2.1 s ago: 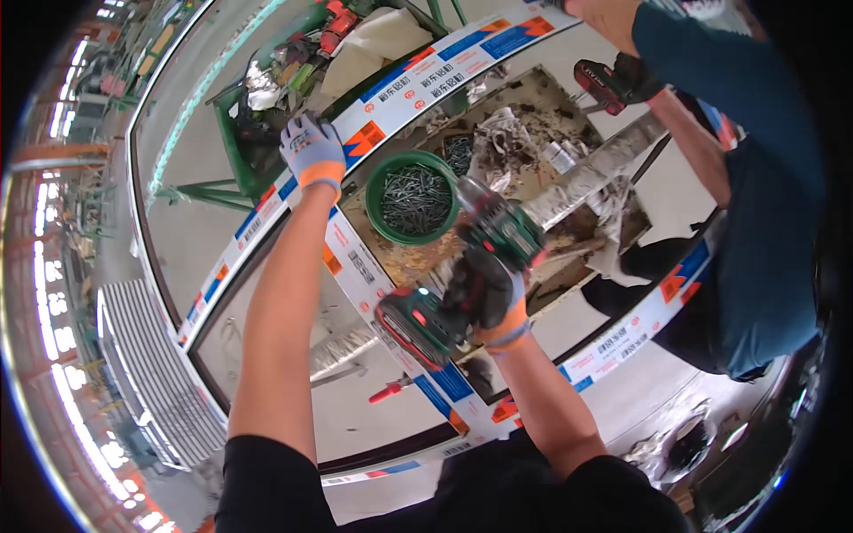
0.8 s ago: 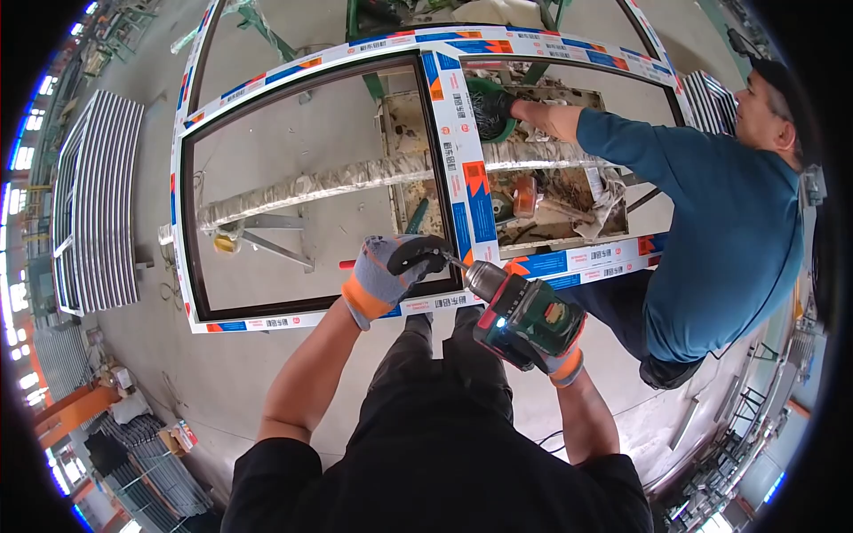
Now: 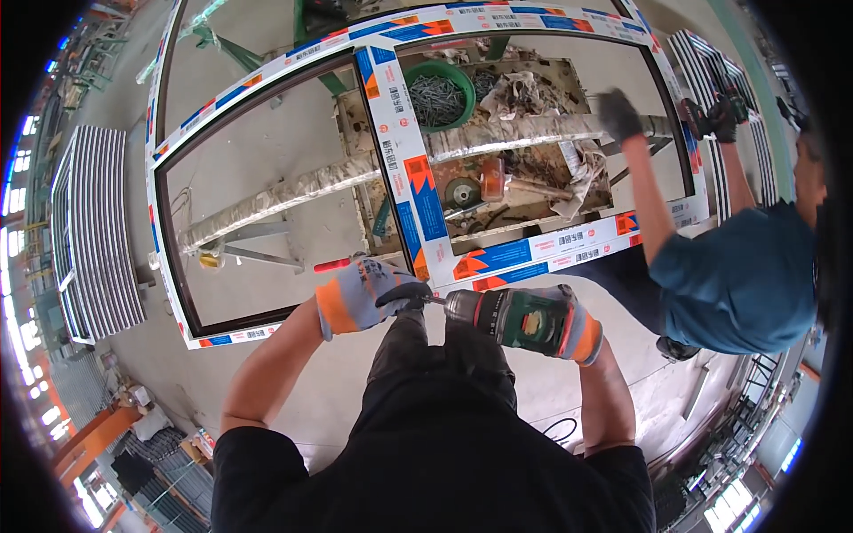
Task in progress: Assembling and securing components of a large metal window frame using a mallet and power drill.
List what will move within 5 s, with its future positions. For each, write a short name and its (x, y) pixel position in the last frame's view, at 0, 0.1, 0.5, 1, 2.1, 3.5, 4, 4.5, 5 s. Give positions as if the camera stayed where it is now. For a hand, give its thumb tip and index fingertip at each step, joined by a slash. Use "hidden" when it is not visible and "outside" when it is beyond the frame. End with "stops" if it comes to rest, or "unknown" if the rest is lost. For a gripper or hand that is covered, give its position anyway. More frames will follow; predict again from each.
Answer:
green cordless drill: (517, 318) (524, 301) (548, 188) (509, 178) (499, 187) (480, 187) (564, 195) (588, 259) (579, 262)
metal screw: (428, 298) (438, 281) (443, 158) (430, 178) (425, 197) hidden hidden hidden hidden
left hand: (401, 301)/(420, 288) (409, 294)/(428, 275) (400, 114)/(404, 95) (400, 147)/(408, 134) (398, 156)/(408, 143) (397, 152)/(407, 138) (416, 139)/(414, 129) (424, 102)/(421, 100) (422, 92)/(417, 90)
right hand: (520, 338)/(505, 304) (526, 323)/(511, 285) (543, 203)/(532, 182) (511, 194)/(503, 175) (501, 206)/(489, 175) (481, 191)/(469, 185) (557, 203)/(558, 180) (603, 262)/(583, 236) (586, 261)/(570, 240)

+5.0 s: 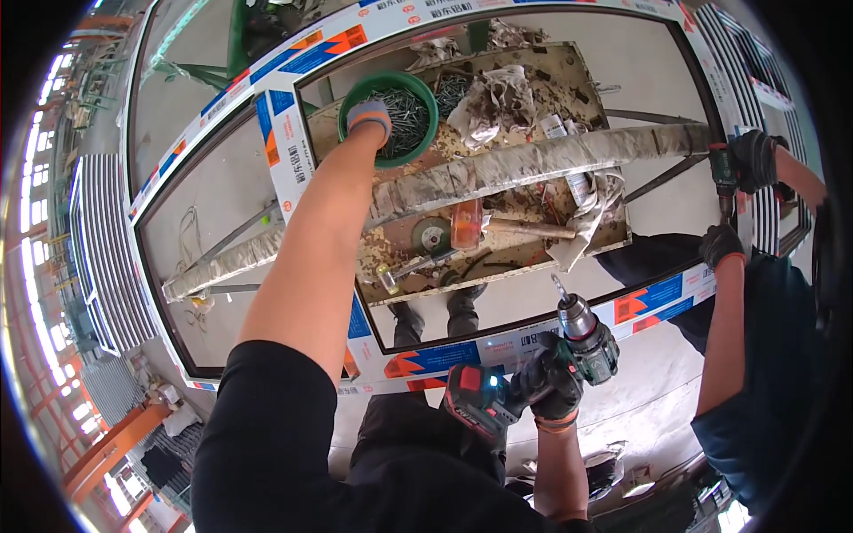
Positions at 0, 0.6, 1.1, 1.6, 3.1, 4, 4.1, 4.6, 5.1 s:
green cordless drill: (546, 366) (519, 406) (436, 476) (415, 476) (448, 238) (450, 239) stops
metal screw: hidden (390, 341) (317, 415) (338, 433) hidden (465, 329) stops
left hand: (378, 115)/(375, 111) (356, 345)/(368, 330) (296, 415)/(305, 405) (329, 423)/(341, 419) (472, 313)/(454, 312) (444, 219)/(442, 211) (450, 219)/(447, 210) (457, 223)/(450, 217) (456, 224)/(447, 217)
right hand: (555, 369)/(542, 331) (490, 412)/(493, 404) (420, 472)/(407, 475) (413, 488)/(408, 457) (478, 251)/(476, 197) stops

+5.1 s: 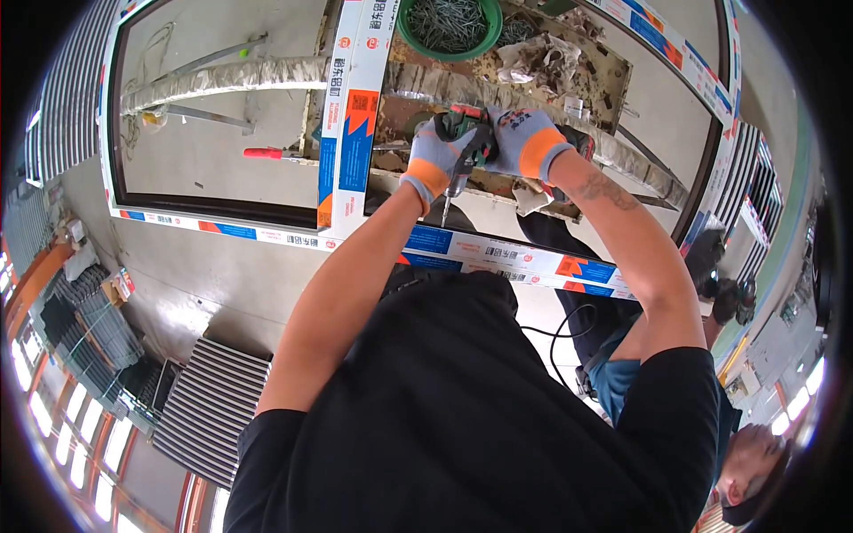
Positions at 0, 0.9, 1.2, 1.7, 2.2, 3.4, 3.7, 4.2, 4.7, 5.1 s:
green cordless drill: (471, 139) (470, 139) (469, 138) (472, 137) (469, 143) (492, 157) (504, 162) (501, 164) (501, 165) (511, 164)
metal screw: (443, 221) (443, 223) (442, 222) (444, 222) (442, 224) (447, 223) (464, 231) hidden hidden hidden
left hand: (479, 132)/(471, 122) (475, 135)/(466, 123) (476, 136)/(466, 124) (482, 134)/(470, 125) (477, 140)/(469, 129) (416, 245)/(412, 214) (417, 248)/(416, 224) (419, 240)/(413, 223) (416, 241)/(412, 222) (423, 247)/(419, 225)
right hand: (486, 157)/(500, 124) (483, 157)/(494, 120) (483, 157)/(495, 120) (486, 158)/(498, 121) (481, 162)/(494, 127) (497, 174)/(495, 163) (519, 176)/(513, 172) (509, 183)/(493, 172) (504, 179)/(487, 171) (517, 185)/(512, 180)

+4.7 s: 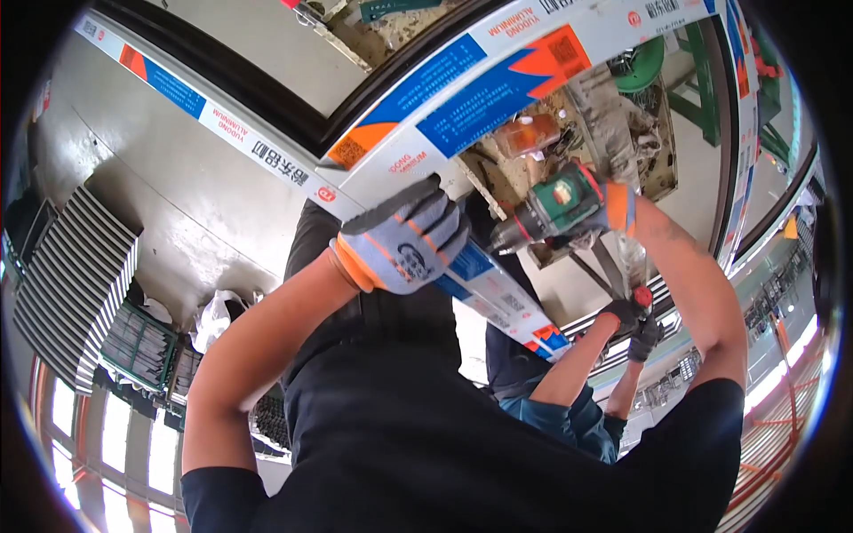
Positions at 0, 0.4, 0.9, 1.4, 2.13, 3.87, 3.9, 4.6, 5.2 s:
green cordless drill: (560, 211) (552, 205) (518, 117) (534, 116) hidden hidden hidden hidden hidden
left hand: (438, 244)/(447, 219) (432, 250)/(444, 221) (424, 243)/(438, 213) (450, 237)/(461, 209) (151, 211)/(156, 210) unknown
right hand: (556, 227)/(539, 202) (546, 229)/(540, 218) (465, 106)/(467, 84) (512, 132)/(528, 111) (263, 100)/(290, 58) unknown

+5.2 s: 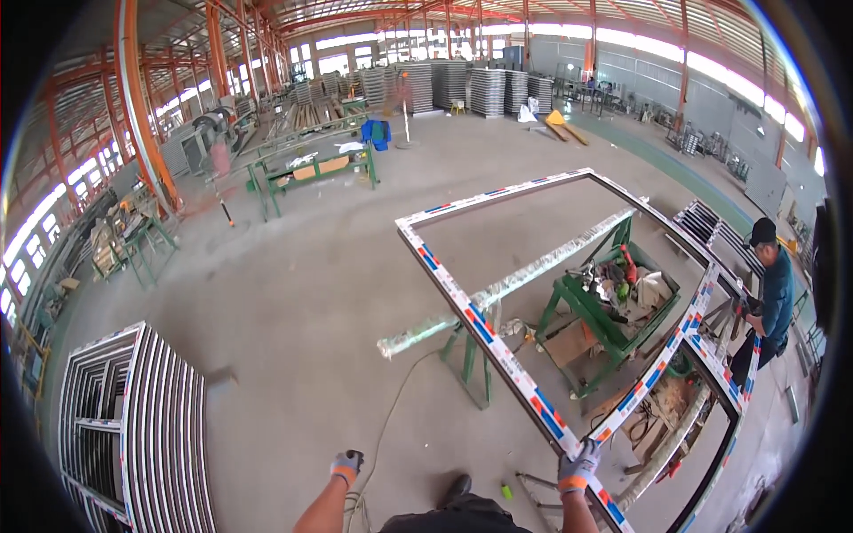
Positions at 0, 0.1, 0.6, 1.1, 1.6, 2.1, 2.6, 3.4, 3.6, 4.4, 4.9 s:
large metal window frame: (689, 325) (689, 325) (689, 325) (689, 325) (674, 306) (676, 306) (672, 301) (664, 296) (669, 300) (665, 260) (682, 216)
left hand: (348, 459)/(354, 461) (359, 452)/(363, 454) (408, 351)/(407, 345) (464, 321)/(464, 315) (458, 320)/(456, 315) (459, 322)/(457, 317) (468, 325)/(464, 323) (461, 325)/(461, 308) (454, 355)/(450, 338) (447, 309)/(458, 309) (499, 153)/(470, 132)
right hand: (563, 450)/(582, 435) (539, 432)/(557, 415) (520, 413)/(534, 410) (520, 416)/(534, 416) (519, 418)/(531, 415) (519, 421)/(531, 417) (518, 424)/(534, 423) (520, 418)/(534, 419) (521, 420)/(536, 421) (521, 387)/(540, 387) (577, 260)/(596, 231)

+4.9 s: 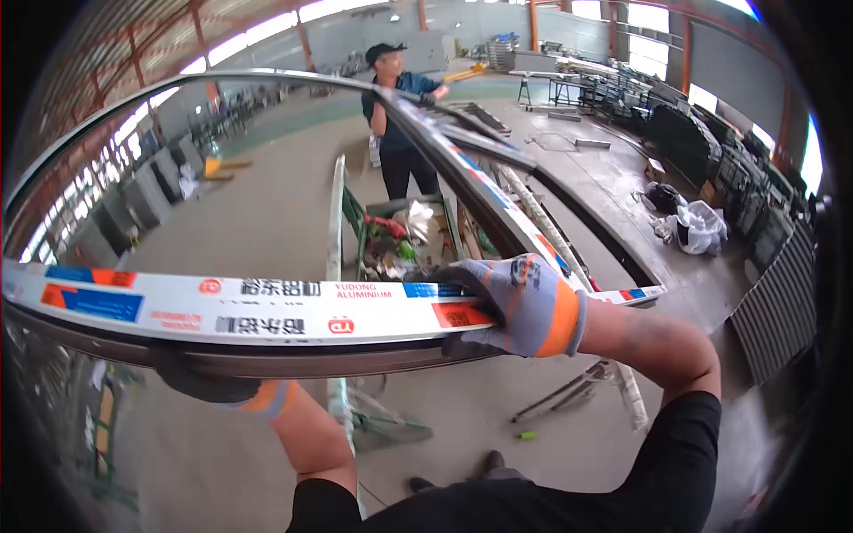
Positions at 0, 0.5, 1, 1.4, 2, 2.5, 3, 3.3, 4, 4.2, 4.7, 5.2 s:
large metal window frame: (440, 140) (421, 92) (443, 106) (456, 184) (445, 224) (440, 228) (431, 226) (432, 233) (437, 233) (436, 229) (429, 230) (429, 230)
left hand: (231, 316)/(171, 345) (387, 3)/outside (416, 433)/(399, 392) (379, 447)/(366, 421) (373, 456)/(369, 441) (383, 462)/(372, 441) outside outside outside outside outside (204, 383)/(204, 384)
right hand: (466, 335)/(449, 277) (660, 28)/outside (765, 194)/(745, 164) (660, 354)/(636, 347) (584, 401)/(572, 397) (584, 394)/(567, 391) (503, 450)/(504, 456) (376, 438)/(376, 427) (384, 416)/(400, 419) (390, 420)/(403, 426) (360, 390)/(371, 393) (322, 368)/(335, 377)

